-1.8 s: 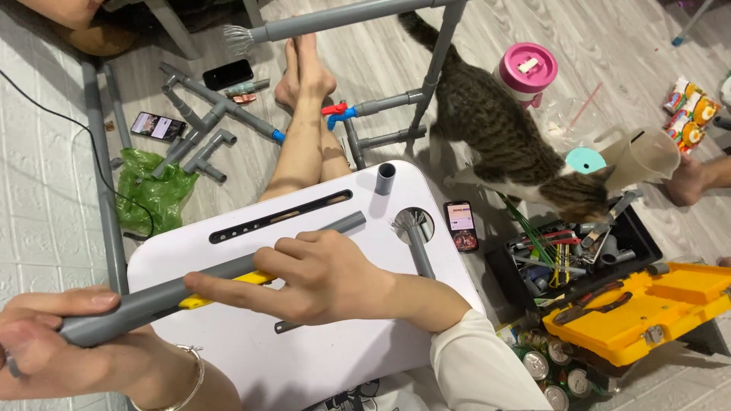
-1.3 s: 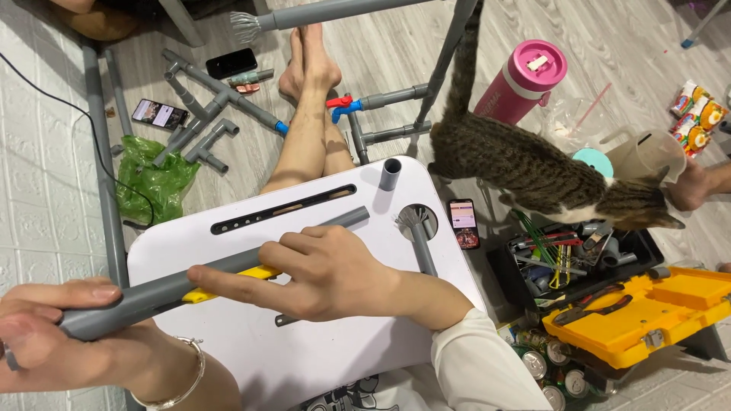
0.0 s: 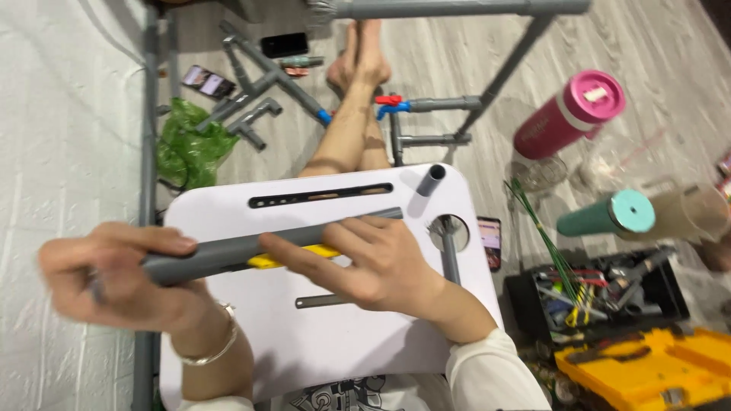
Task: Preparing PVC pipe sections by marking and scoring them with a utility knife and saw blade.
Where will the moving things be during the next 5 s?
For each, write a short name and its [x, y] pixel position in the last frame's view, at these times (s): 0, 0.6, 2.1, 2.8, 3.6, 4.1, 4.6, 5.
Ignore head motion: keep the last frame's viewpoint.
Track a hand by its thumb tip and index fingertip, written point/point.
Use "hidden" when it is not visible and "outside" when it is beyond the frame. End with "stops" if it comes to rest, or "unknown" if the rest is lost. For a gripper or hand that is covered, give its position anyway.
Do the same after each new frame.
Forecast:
long grey PVC pipe: [251, 247] [226, 265] [213, 271] [207, 275] stops
left hand: [102, 262]/[108, 253] [148, 250]/[152, 254] [150, 258]/[153, 265] [154, 259]/[154, 270] [160, 258]/[157, 269] [160, 258]/[158, 268] [154, 260]/[154, 270] [155, 264]/[155, 272]
right hand: [295, 247]/[268, 233] [307, 250]/[286, 237] [319, 237]/[306, 222] stops

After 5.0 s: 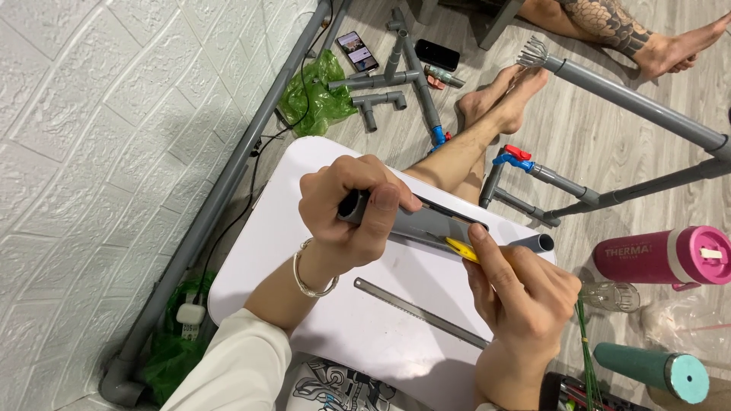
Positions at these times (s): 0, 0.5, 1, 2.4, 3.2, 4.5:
left hand: [397, 191]/[384, 195] [399, 188]/[385, 195] [403, 179]/[390, 185] [403, 178]/[390, 185] [419, 186]/[407, 189] [398, 177]/[388, 184]

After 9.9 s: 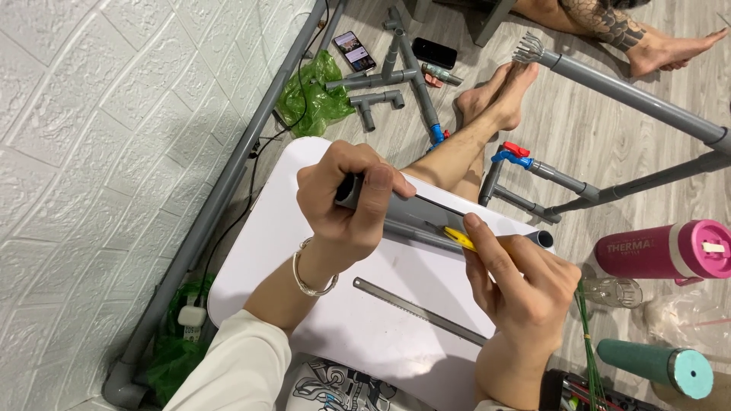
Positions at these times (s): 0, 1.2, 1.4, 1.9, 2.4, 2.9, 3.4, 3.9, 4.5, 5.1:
left hand: [389, 169]/[381, 178] [386, 173]/[376, 180] [385, 174]/[375, 181] [384, 175]/[376, 180] [397, 177]/[385, 182] [396, 176]/[383, 183] [395, 178]/[386, 184] [396, 180]/[384, 185] [396, 179]/[385, 187] [402, 184]/[390, 190]

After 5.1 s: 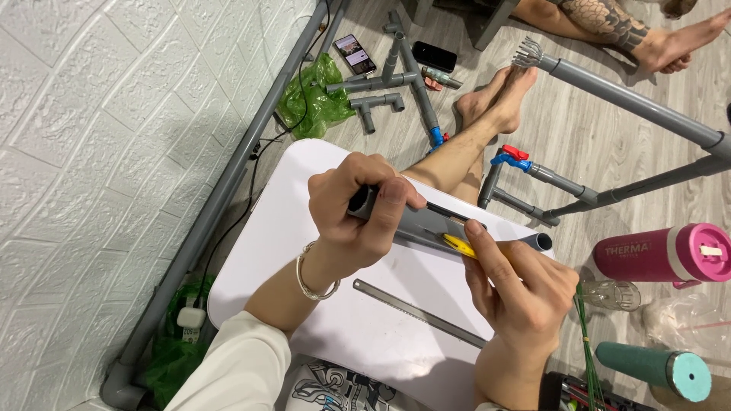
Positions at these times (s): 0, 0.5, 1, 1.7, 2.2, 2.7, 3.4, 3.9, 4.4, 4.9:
yellow utility knife: [461, 245] [461, 245] [461, 246] [461, 246] [455, 245] [446, 241] [442, 238] stops
left hand: [406, 185]/[393, 192] [404, 183]/[393, 191] [401, 182]/[390, 189] [403, 182]/[390, 189] [396, 178]/[387, 183] [385, 170]/[380, 180] [383, 168]/[381, 178] [384, 169]/[380, 177] [384, 167]/[380, 175] [379, 162]/[375, 170]
right hand: [474, 239]/[476, 223] [474, 239]/[476, 221] [474, 242]/[476, 223] [473, 242]/[477, 223] [466, 240]/[466, 222] [455, 239]/[459, 218] [450, 241]/[455, 216] [448, 244]/[453, 214] stops

